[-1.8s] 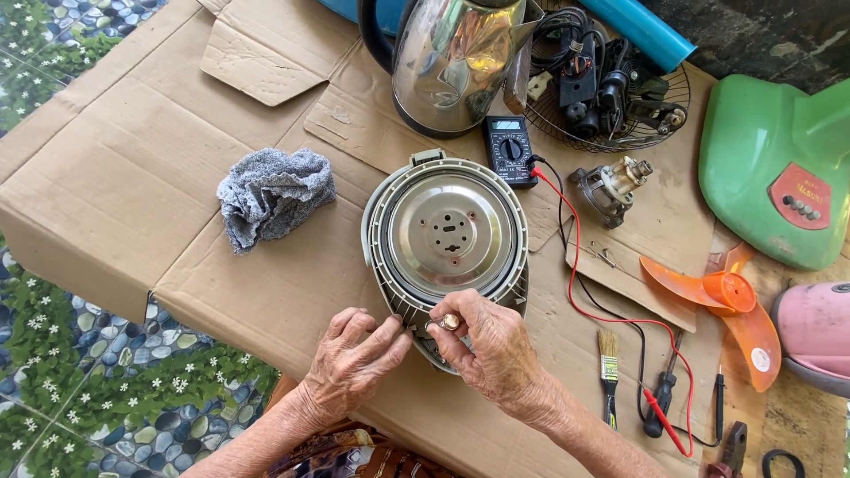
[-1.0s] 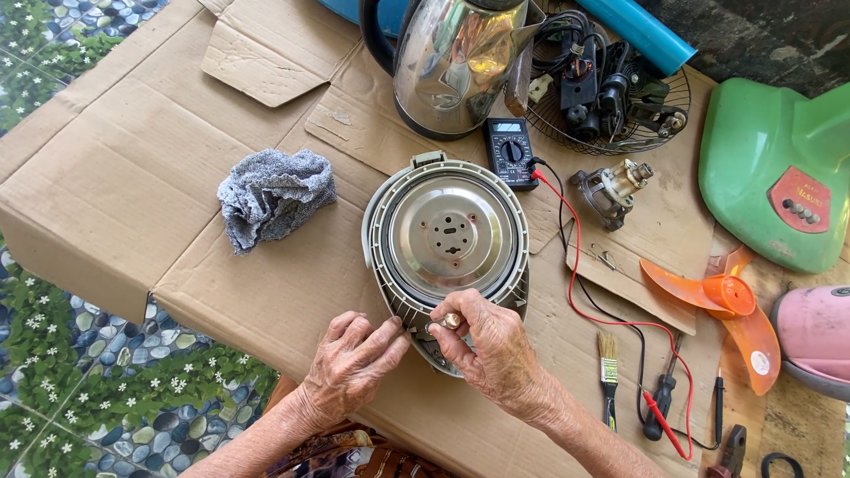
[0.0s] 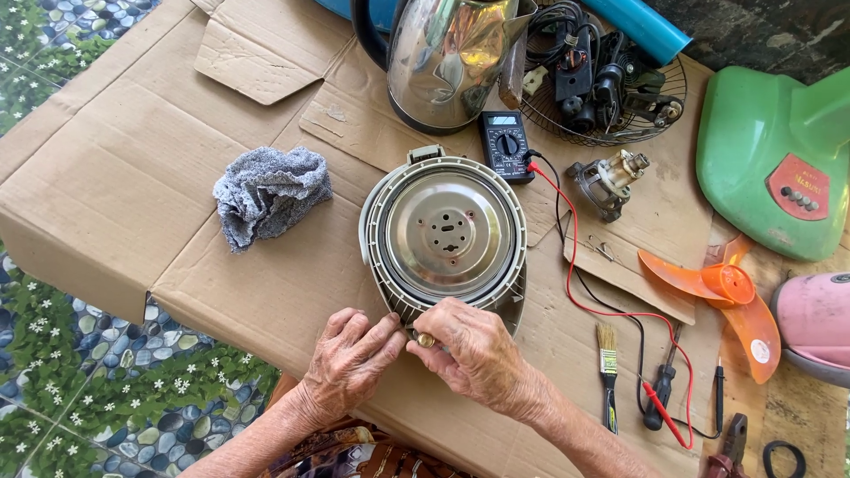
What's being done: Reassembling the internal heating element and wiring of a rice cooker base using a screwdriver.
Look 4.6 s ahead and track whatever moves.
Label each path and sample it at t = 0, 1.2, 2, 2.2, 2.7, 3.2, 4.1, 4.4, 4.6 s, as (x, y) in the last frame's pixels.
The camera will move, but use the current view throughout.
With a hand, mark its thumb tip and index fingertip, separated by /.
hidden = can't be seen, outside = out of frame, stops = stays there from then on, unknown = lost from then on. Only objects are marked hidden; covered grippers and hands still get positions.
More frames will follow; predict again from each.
small clear screwdriver with brass cap: (422, 337) (461, 312) (465, 313) (456, 317) (436, 325) stops
left hand: (393, 349)/(401, 332) (388, 350)/(403, 330) (387, 352)/(403, 331) (389, 355)/(403, 332) (424, 344)/(435, 310) (437, 332)/(447, 312) (433, 337)/(442, 314) (433, 330)/(445, 297) (426, 330)/(441, 300)
right hand: (414, 348)/(416, 327) (448, 320)/(455, 298) (450, 320)/(456, 300) (443, 323)/(448, 305) (428, 332)/(431, 308) (427, 330)/(428, 299) (424, 329)/(432, 307) stops

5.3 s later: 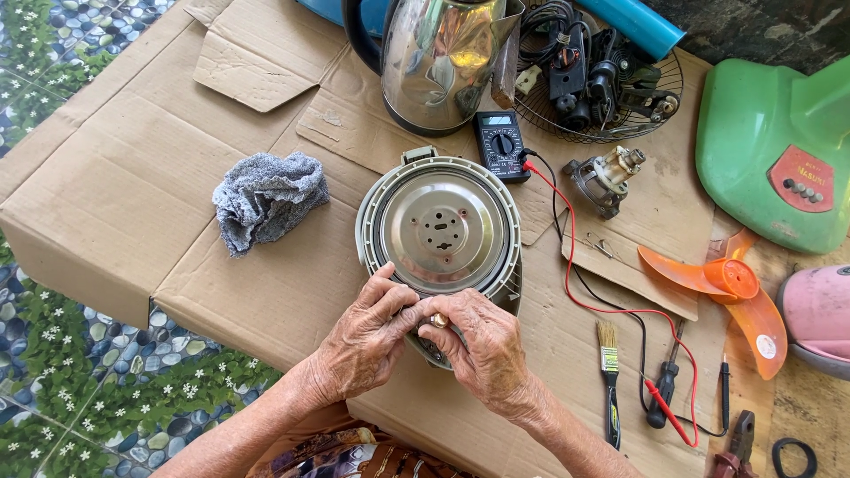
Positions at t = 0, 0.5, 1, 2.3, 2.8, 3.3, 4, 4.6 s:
left hand: (397, 330)/(436, 305) (401, 328)/(439, 301) (401, 326)/(436, 302) (435, 320)/(433, 303) (433, 324)/(430, 312) (429, 324)/(429, 305) (428, 335)/(430, 318) (419, 327)/(425, 322)
right hand: (422, 331)/(422, 312) (425, 329)/(427, 307) (427, 329)/(426, 307) (416, 314)/(420, 303) (416, 322)/(432, 315) (418, 323)/(427, 311) (418, 335)/(426, 321) (442, 340)/(441, 324)

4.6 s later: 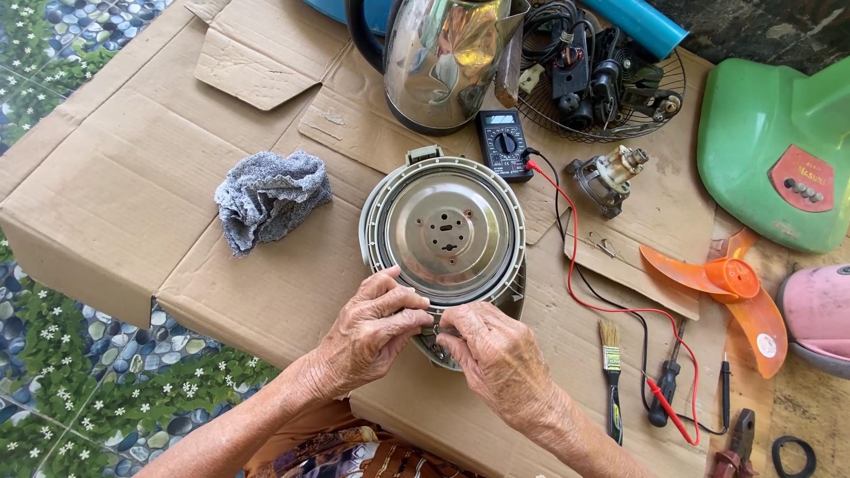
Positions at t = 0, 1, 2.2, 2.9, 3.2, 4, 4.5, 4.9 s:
left hand: (421, 328)/(427, 323) (416, 326)/(427, 323) (419, 326)/(426, 322) (418, 339)/(427, 330) (431, 352)/(427, 332) (446, 351)/(430, 330) (418, 339)/(429, 326) (426, 335)/(433, 324)
right hand: (444, 341)/(443, 325) (444, 337)/(448, 326) (435, 338)/(438, 332) (423, 354)/(422, 355) (417, 359)/(420, 361) (421, 349)/(434, 334) (427, 345)/(438, 329) (438, 336)/(449, 328)

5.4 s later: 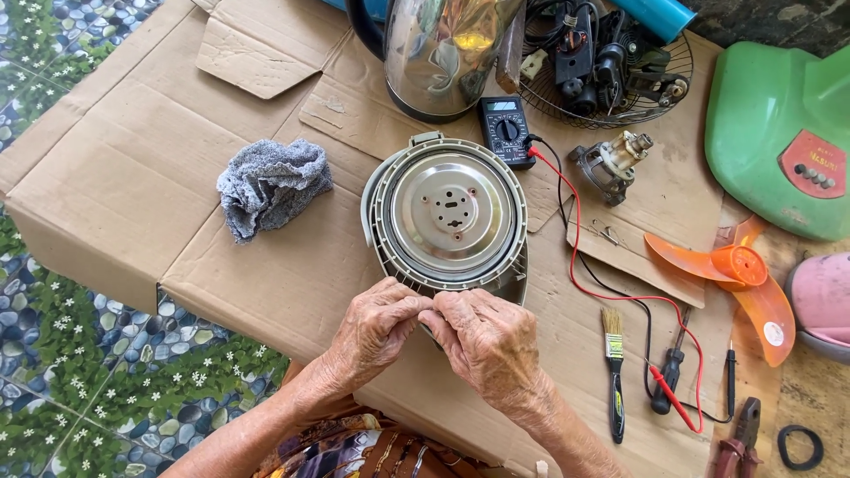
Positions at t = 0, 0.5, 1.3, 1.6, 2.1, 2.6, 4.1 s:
small clear screwdriver with brass cap: (445, 318) (437, 312) (433, 313) (433, 311) (427, 311) hidden (462, 322)
left hand: (420, 318)/(432, 308) (407, 329)/(425, 309) (387, 341)/(403, 318) (384, 340)/(391, 315) (381, 339)/(399, 318) (411, 328)/(414, 304) (439, 323)/(445, 303)
right hand: (428, 312)/(435, 304) (436, 316)/(446, 311) (436, 315)/(444, 309) (434, 312)/(442, 306) (434, 315)/(439, 303) (406, 313)/(419, 313) (434, 320)/(447, 309)

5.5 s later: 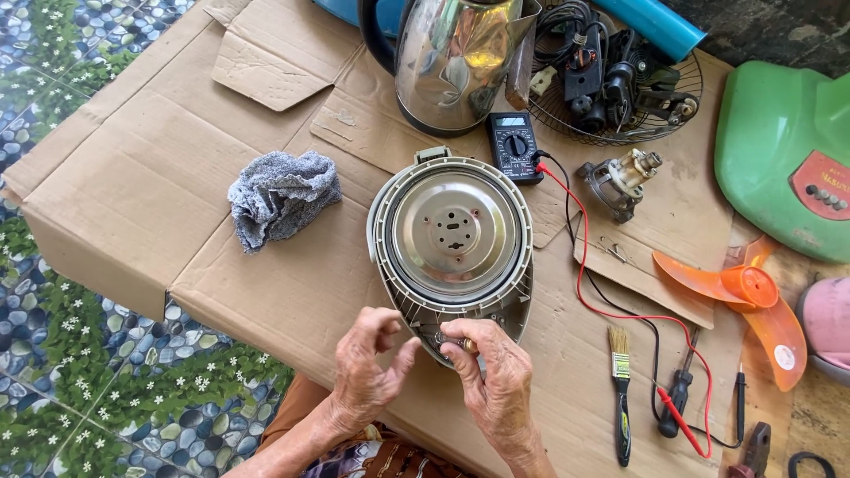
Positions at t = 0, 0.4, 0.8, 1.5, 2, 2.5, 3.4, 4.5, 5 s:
small clear screwdriver with brass cap: (462, 344) (494, 355) (482, 351) (442, 345) (439, 337) (436, 332) stops
left hand: (418, 338)/(400, 311) (448, 362)/(387, 291) (413, 353)/(383, 282) (390, 344)/(392, 333) (409, 363)/(390, 323) stops
right hand: (439, 348)/(444, 328) (466, 355)/(477, 338) (455, 356)/(465, 337) (449, 362)/(449, 341) (455, 359)/(459, 335) (445, 346)/(442, 321) stops

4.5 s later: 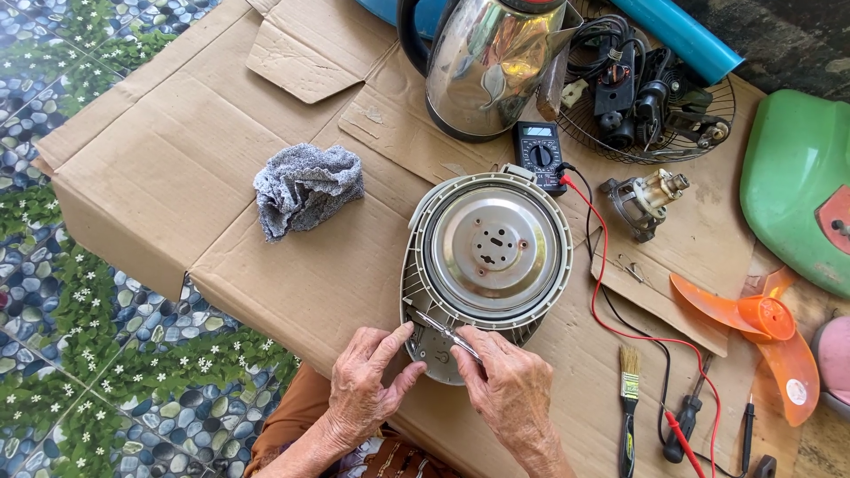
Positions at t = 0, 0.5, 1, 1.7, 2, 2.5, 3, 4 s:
small clear screwdriver with brass cap: (452, 336) (452, 337) (447, 332) (450, 337) (444, 333) (417, 318) hidden hidden
left hand: (422, 365)/(410, 325) (421, 365)/(411, 326) (422, 365)/(411, 326) (422, 365)/(411, 327) (421, 365)/(410, 327) (415, 352)/(406, 319) (422, 332)/(428, 301) (409, 309)/(402, 305)
right hand: (460, 352)/(462, 330) (461, 350)/(463, 331) (457, 346)/(457, 327) (459, 351)/(459, 330) (457, 346)/(458, 326) (443, 343)/(445, 339) (445, 338)/(438, 323) (403, 323)/(400, 304)

